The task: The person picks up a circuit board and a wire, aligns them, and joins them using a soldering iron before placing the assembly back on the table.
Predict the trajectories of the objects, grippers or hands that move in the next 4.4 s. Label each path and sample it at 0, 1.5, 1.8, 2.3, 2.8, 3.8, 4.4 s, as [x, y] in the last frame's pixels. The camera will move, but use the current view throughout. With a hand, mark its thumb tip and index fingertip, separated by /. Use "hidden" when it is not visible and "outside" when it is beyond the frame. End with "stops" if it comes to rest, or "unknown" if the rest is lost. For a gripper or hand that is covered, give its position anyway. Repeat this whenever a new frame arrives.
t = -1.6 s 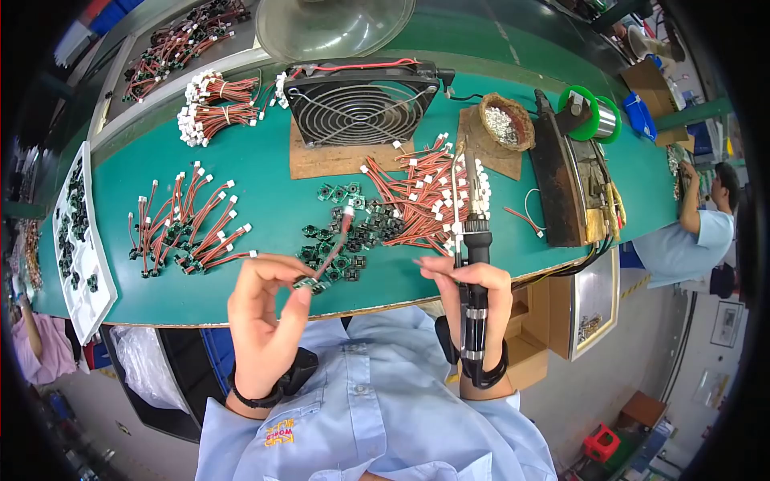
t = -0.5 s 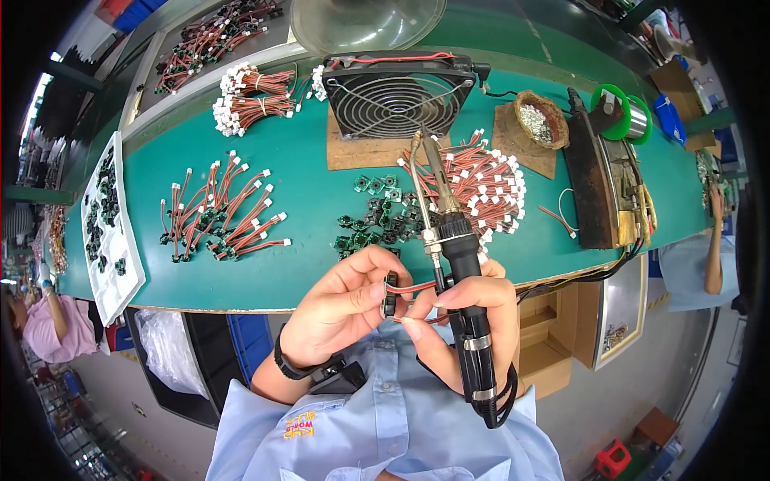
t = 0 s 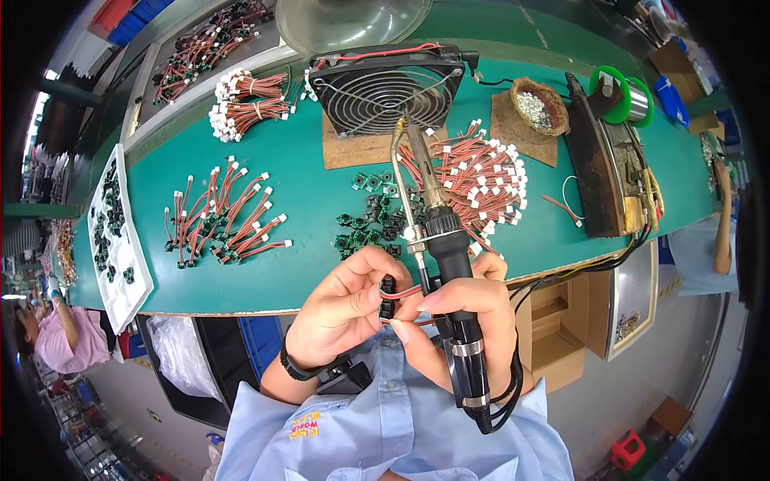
black soldering iron: [450, 255] [449, 254] [447, 255] [446, 251] [453, 247] [464, 340] [463, 339]
small green circuit board: [387, 298] [385, 297] [385, 298] [384, 297] [382, 296] [357, 256] [360, 258]
red-black wire with white plug: [426, 322] [427, 316] [427, 316] [427, 315] [429, 308] [383, 238] [384, 240]
left hand: [373, 285]/[393, 273] [371, 289]/[386, 271] [372, 291]/[387, 272] [371, 290]/[388, 273] [371, 293]/[381, 271] [353, 258]/[341, 256] [358, 260]/[348, 261]
right hand: [401, 323]/[423, 303] [402, 317]/[427, 299] [403, 319]/[424, 302] [401, 319]/[423, 297] [405, 318]/[426, 291] [447, 375]/[464, 348] [447, 375]/[465, 344]

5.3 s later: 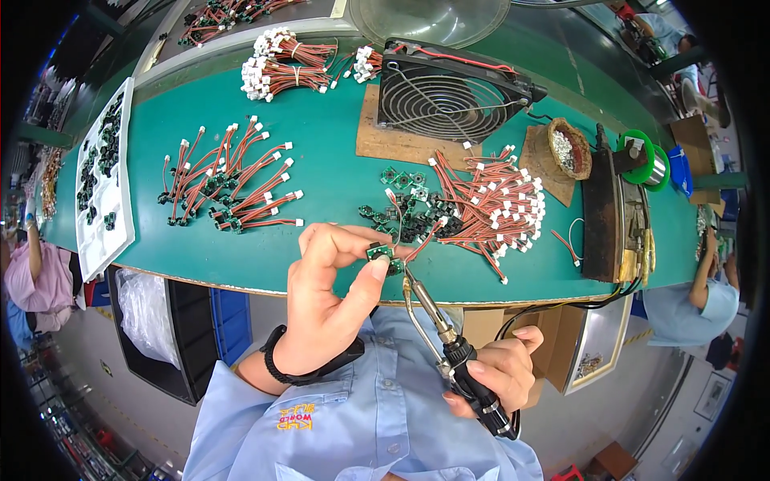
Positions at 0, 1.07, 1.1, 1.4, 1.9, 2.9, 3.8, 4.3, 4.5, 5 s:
black soldering iron: [460, 357] [518, 261] [512, 258] [512, 246] [550, 274] [481, 269] [474, 268] [475, 267] [472, 267] [477, 262]
small green circuit board: [385, 257] [237, 224] [235, 223] [223, 212] [216, 214] hidden hidden hidden hidden hidden
red-black wire with white plug: [423, 244] [252, 239] [249, 238] [240, 238] [238, 229] stops
small green circuit board: hidden hidden hidden hidden [373, 251] [402, 324] stops
red-black wire with white plug: hidden hidden hidden [475, 248] [515, 278] [428, 327] [421, 321] [422, 321] [421, 322] [443, 319]
left hand: [378, 263]/[367, 253] [232, 223]/[231, 221] [230, 221]/[228, 220] [230, 215]/[219, 209] [372, 263]/[360, 246] [392, 312]/[407, 297] [391, 307]/[403, 292] [392, 310]/[400, 293] [387, 312]/[395, 290] [394, 324]/[404, 297]
right hand: [438, 388]/[462, 368] [493, 270]/[503, 261] [491, 267]/[499, 259] [482, 259]/[493, 252] [500, 278]/[533, 273] [422, 327]/[462, 306] [418, 322]/[459, 307] [419, 323]/[456, 306] [415, 324]/[455, 304] [416, 329]/[454, 298]

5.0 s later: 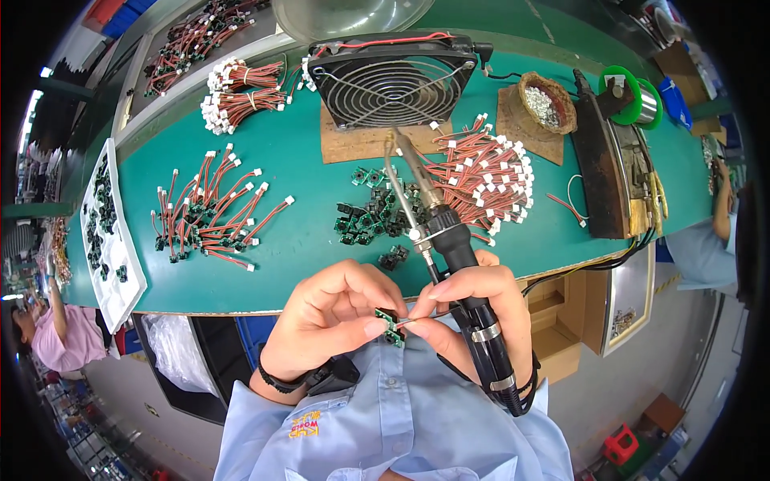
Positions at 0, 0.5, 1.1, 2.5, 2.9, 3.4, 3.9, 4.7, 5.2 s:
black soldering iron: [455, 250] [494, 312] [459, 349] [460, 351] [462, 353] [550, 281] [482, 222] [496, 263] [496, 256]
small green circuit board: [389, 326] [372, 279] [367, 276] [369, 275] [368, 277] [359, 290] [309, 276] [396, 305] [399, 309]
red-black wire with white plug: [427, 316] [402, 249] [394, 244] [395, 240] [397, 241] [405, 265] [340, 242] [420, 305] [389, 270]
red-black wire with white plug: hidden hidden hidden hidden hidden hidden [450, 231] [448, 312] [450, 316]
left hand: [380, 328]/[383, 300] [367, 281]/[354, 268] [366, 281]/[352, 269] [368, 283]/[354, 270] [369, 281]/[354, 272] [347, 283]/[342, 273] [298, 279]/[289, 267] [405, 321]/[410, 304] [397, 318]/[402, 307]
right hand: [405, 329]/[432, 295] [452, 372]/[502, 325] [443, 383]/[454, 366] [445, 381]/[457, 366] [447, 385]/[458, 367] [525, 296]/[557, 278] [467, 244]/[463, 230] [432, 317]/[473, 303] [444, 320]/[478, 292]

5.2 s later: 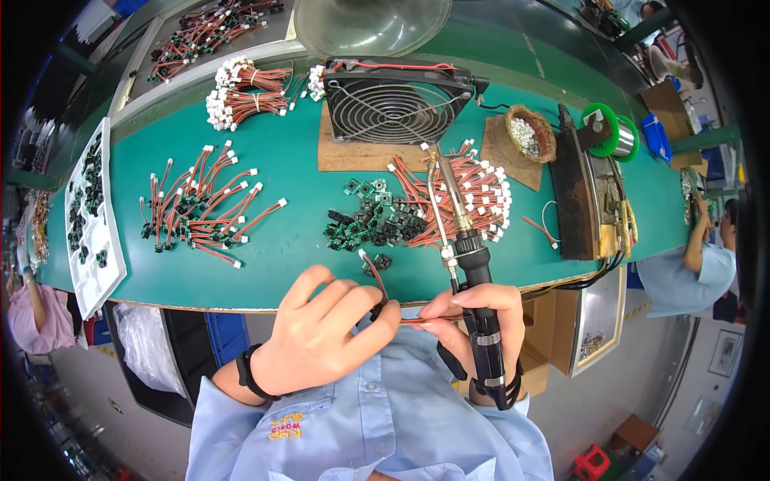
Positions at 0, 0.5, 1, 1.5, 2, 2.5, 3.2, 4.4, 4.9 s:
black soldering iron: [475, 267] [453, 286] [444, 284] [477, 262] [466, 258] [452, 259] [444, 261] [442, 268] [435, 267]
small green circuit board: [383, 313] [383, 315] [384, 318] [382, 305] [378, 295] [377, 295] [373, 298] [367, 303] [368, 303]
red-black wire with white plug: [375, 275] [381, 287] [387, 299] [417, 270] [413, 283] [402, 287] [395, 292] [386, 301] [384, 303]
red-black wire with white plug: [431, 320] [412, 323] [410, 324] [441, 311] [430, 312] [417, 315] [410, 319] [399, 326] [396, 325]
left hand: [380, 321]/[387, 309] [381, 329]/[389, 319] [383, 331]/[396, 322] [385, 314]/[394, 293] [371, 294]/[379, 266] [360, 285]/[384, 273] [360, 290]/[381, 278] [353, 298]/[369, 275] [356, 297]/[373, 277]
right hand: [424, 324]/[458, 297] [416, 345]/[421, 318] [416, 339]/[420, 311] [421, 316]/[464, 286] [407, 316]/[450, 288] [389, 316]/[427, 298] [388, 319]/[422, 303] [391, 326]/[425, 309] [384, 327]/[426, 308]

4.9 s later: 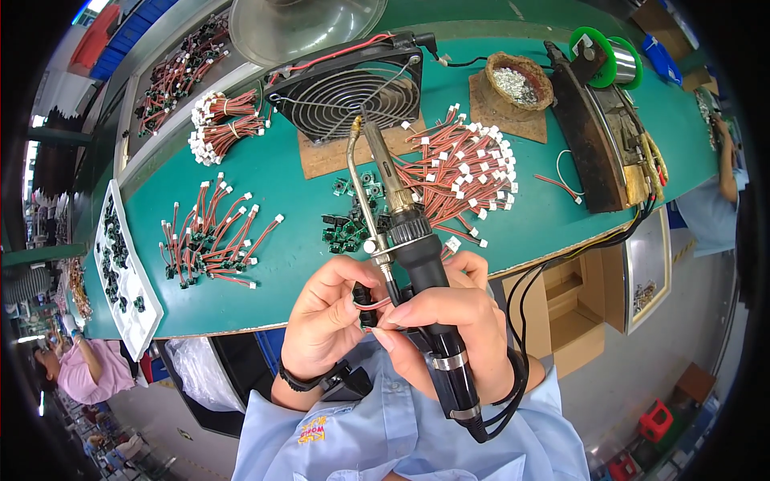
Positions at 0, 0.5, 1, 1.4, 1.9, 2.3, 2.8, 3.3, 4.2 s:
black soldering iron: [420, 259] [417, 258] [419, 255] [419, 260] [449, 229] [496, 291] [464, 340] stops
small green circuit board: [365, 305] [365, 306] [365, 307] [366, 309] [370, 303] [350, 266] [349, 262] [349, 264] hidden
red-black wire with white plug: [381, 303] [381, 305] [381, 306] [384, 311] [406, 281] [363, 226] [355, 224] [353, 227] hidden
red-black wire with white plug: [385, 328] [384, 329] [387, 330] [387, 335] [419, 307] [393, 248] [382, 241] [380, 241] hidden
left hand: [348, 303]/[369, 277] [347, 303]/[368, 278] [345, 306]/[370, 281] [348, 308]/[374, 288] [359, 301]/[362, 288] [347, 270]/[341, 259] stops
right hand: [380, 330]/[408, 309] [382, 330]/[405, 312] [385, 332]/[404, 316] [384, 335]/[408, 317] [405, 321]/[428, 271] [455, 356]/[498, 302] [454, 376]/[460, 352] [454, 373]/[460, 351] [453, 382]/[465, 354]

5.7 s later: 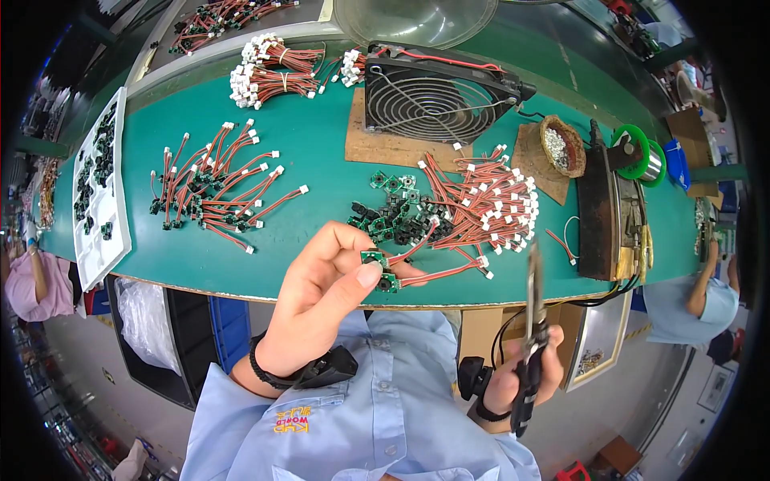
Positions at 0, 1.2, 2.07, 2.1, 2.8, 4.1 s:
black soldering iron: [533, 343] [512, 259] [477, 253] [473, 250] [506, 273] [486, 265]
small green circuit board: hidden [351, 256] [362, 251] [364, 250] [396, 264] [384, 280]
red-black wire with white plug: hidden [468, 260] [460, 249] [459, 247] [482, 276] [440, 300]
left hand: [369, 272]/[373, 252] [324, 272]/[318, 252] [361, 282]/[362, 270] [361, 283]/[363, 270] [391, 280]/[392, 261] [371, 289]/[386, 272]
right hand: [489, 377]/[535, 349] [489, 270]/[501, 253] [470, 278]/[468, 265] [469, 276]/[465, 261] [473, 274]/[499, 262] [423, 305]/[474, 279]

